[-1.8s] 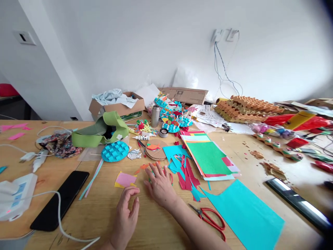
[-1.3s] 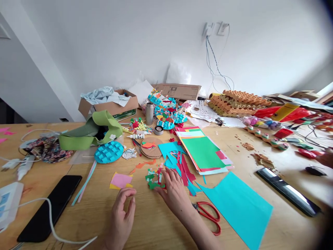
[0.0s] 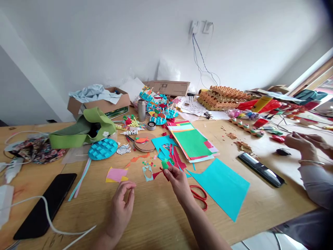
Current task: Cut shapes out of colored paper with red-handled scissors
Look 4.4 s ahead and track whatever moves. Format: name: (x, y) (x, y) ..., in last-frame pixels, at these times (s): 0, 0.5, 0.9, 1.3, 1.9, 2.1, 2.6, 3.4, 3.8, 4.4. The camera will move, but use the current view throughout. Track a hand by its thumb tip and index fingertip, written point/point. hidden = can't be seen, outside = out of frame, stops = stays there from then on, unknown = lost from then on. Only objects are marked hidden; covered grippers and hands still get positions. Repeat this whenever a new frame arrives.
large turquoise paper sheet: (224, 185) (224, 185) (224, 185) (231, 194) (227, 194) (226, 193) (232, 187) (193, 143) stops
green paper scrap: (165, 165) (147, 189) (147, 188) (147, 188) (147, 188) (147, 188) (147, 188) (147, 188) (147, 188) (139, 196)
red paper scrap: (157, 174) (157, 194) (160, 190) (160, 190) (160, 190) (160, 190) (160, 190) (160, 190) (160, 190) (150, 199)
pale blue paper scrap: (148, 173) (148, 173) (148, 173) (148, 173) (148, 173) (148, 173) (148, 173) (148, 173) (148, 173) (147, 180)
left hand: (132, 188)/(135, 188) (134, 189)/(137, 188) (135, 190)/(136, 188) (137, 190)/(136, 187) (138, 191)/(137, 189) (138, 192)/(138, 190) (137, 190)/(139, 191) (135, 189)/(138, 190) (133, 189)/(136, 190) (131, 188)/(133, 188)
right hand: (163, 168)/(166, 176) (156, 200)/(152, 188) (221, 201)/(224, 193) (212, 215)/(216, 207) (211, 208)/(220, 199) (214, 205)/(220, 200) (238, 204)/(235, 199) (171, 177)/(168, 170) (174, 201)/(170, 188) (149, 206)/(146, 191)

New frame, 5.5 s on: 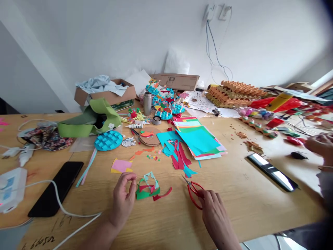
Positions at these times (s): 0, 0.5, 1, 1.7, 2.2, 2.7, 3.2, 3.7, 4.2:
red-handled scissors: (195, 192) (166, 162) (169, 162) (169, 162) (169, 162) (169, 162) (166, 161) (173, 193) (173, 193)
green paper scrap: (146, 193) (146, 193) (146, 200) (220, 183) (224, 175) stops
red paper scrap: (161, 195) (161, 195) (161, 195) (161, 195) (246, 182) (240, 182) stops
pale blue paper scrap: (150, 181) (150, 181) (152, 181) (217, 177) (219, 170) stops
left hand: (134, 180)/(136, 178) (136, 182)/(141, 183) (135, 182)/(138, 181) (137, 180)/(137, 179) (137, 180)/(138, 180) (137, 182)/(139, 182) (137, 181)/(140, 182) (137, 182)/(140, 183) (138, 182)/(142, 185)
right hand: (203, 198)/(196, 195) (177, 167)/(171, 165) (144, 214)/(140, 190) (234, 182)/(233, 170) (217, 181)/(214, 171) (167, 215)/(170, 187) (168, 163)/(167, 163) (180, 202)/(180, 182) (149, 178)/(152, 163)

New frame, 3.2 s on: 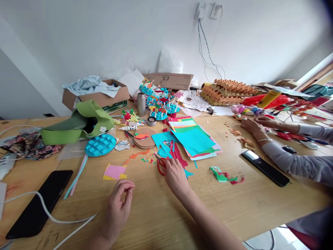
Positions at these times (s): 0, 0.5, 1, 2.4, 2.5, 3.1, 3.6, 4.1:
red-handled scissors: (162, 164) (171, 198) stops
orange paper scrap: (135, 156) (135, 156) (135, 156) (132, 159) (133, 157) (139, 151) (135, 156) (131, 160)
left hand: (130, 189)/(134, 190) (131, 189)/(134, 190) (131, 190)/(136, 193) (135, 199)/(143, 201) (135, 199)/(143, 201) (138, 199)/(146, 203) (138, 200)/(145, 204) (136, 202)/(145, 204)
right hand: (164, 166)/(162, 166) (177, 207)/(177, 186) (144, 183)/(147, 167) (138, 155)/(141, 151) (137, 156)/(140, 151) (145, 152)/(148, 152) (140, 157)/(143, 156) (133, 160)/(136, 155)

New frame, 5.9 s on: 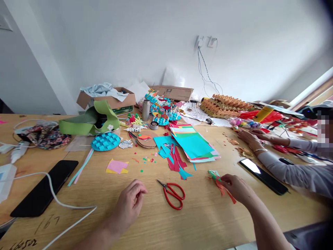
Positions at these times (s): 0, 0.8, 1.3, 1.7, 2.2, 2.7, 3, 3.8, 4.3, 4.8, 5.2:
red-handled scissors: (172, 193) (172, 193) (169, 190) (162, 180) (162, 178) (167, 167) (167, 166) (164, 171) (170, 165) (168, 165) (167, 166)
pink paper piece: (117, 166) (117, 166) (117, 166) (124, 166) (124, 169) (141, 174) (150, 179) (147, 174) (145, 172) stops
left hand: (141, 192)/(146, 196) (138, 190)/(145, 194) (118, 168)/(121, 162) (116, 171)/(124, 158) (116, 171)/(121, 167) (141, 173)/(142, 177) (144, 177)/(146, 179) (150, 177)/(151, 175) (146, 176)/(146, 179) stops
right hand: (220, 180)/(221, 182) (164, 180)/(166, 178) (173, 188)/(173, 188) (161, 185)/(163, 182) (161, 181)/(164, 179) (166, 171)/(165, 170) (160, 169)/(163, 166) (154, 179)/(160, 171) (160, 164)/(166, 164) stops

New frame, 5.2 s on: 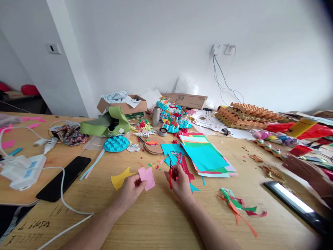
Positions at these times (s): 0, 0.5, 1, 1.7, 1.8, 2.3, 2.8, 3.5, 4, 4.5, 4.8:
red-handled scissors: (171, 175) (170, 177) (167, 184) (172, 171) (170, 169) (167, 174) (163, 176) (162, 175) (162, 176) (173, 157) (188, 132)
pink paper piece: (147, 178) (145, 176) (143, 176) (146, 169) (151, 163) (154, 166) (152, 166) (152, 167) (153, 167) (158, 145) (163, 133)
left hand: (149, 183)/(148, 185) (147, 179)/(149, 180) (140, 178)/(145, 177) (148, 170)/(150, 171) (155, 167)/(156, 167) (158, 170)/(158, 170) (157, 171)/(156, 171) (157, 170)/(156, 172) (158, 170)/(156, 174) (162, 147)/(161, 150) (169, 132)/(168, 134)
right hand: (165, 173)/(171, 175) (163, 174)/(169, 176) (162, 179)/(162, 177) (168, 165)/(166, 169) (167, 164)/(165, 166) (160, 173)/(164, 172) (158, 173)/(161, 175) (158, 173)/(160, 175) (158, 172)/(160, 176) (171, 152)/(170, 156) (183, 124)/(184, 127)

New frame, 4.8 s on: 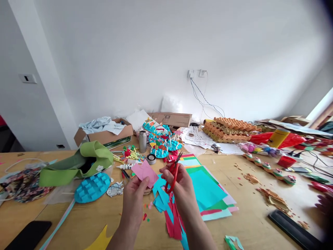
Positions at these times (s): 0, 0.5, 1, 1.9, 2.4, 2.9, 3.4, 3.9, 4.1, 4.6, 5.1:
red-handled scissors: (173, 174) (167, 177) (165, 180) (156, 183) (158, 184) (175, 182) (174, 185) (165, 180) (156, 187) (155, 194) (154, 195)
pink paper piece: (145, 174) (150, 174) (147, 176) (135, 170) (134, 169) (144, 174) (149, 176) (142, 174) (132, 171) stops
left hand: (151, 174)/(152, 172) (156, 181)/(157, 178) (155, 181)/(155, 179) (143, 172)/(139, 171) (142, 172)/(138, 170) (151, 176)/(148, 174) (156, 180)/(153, 176) (152, 176)/(150, 174) (143, 172)/(141, 174) (143, 172)/(143, 174) (145, 173)/(144, 175)
right hand: (165, 166)/(168, 165) (154, 180)/(161, 175) (153, 183)/(159, 177) (153, 172)/(149, 184) (156, 174)/(149, 188) (174, 171)/(165, 181) (163, 180)/(168, 181) (160, 169)/(158, 176) (150, 176)/(150, 189) (146, 187)/(146, 196) (144, 188)/(145, 196)

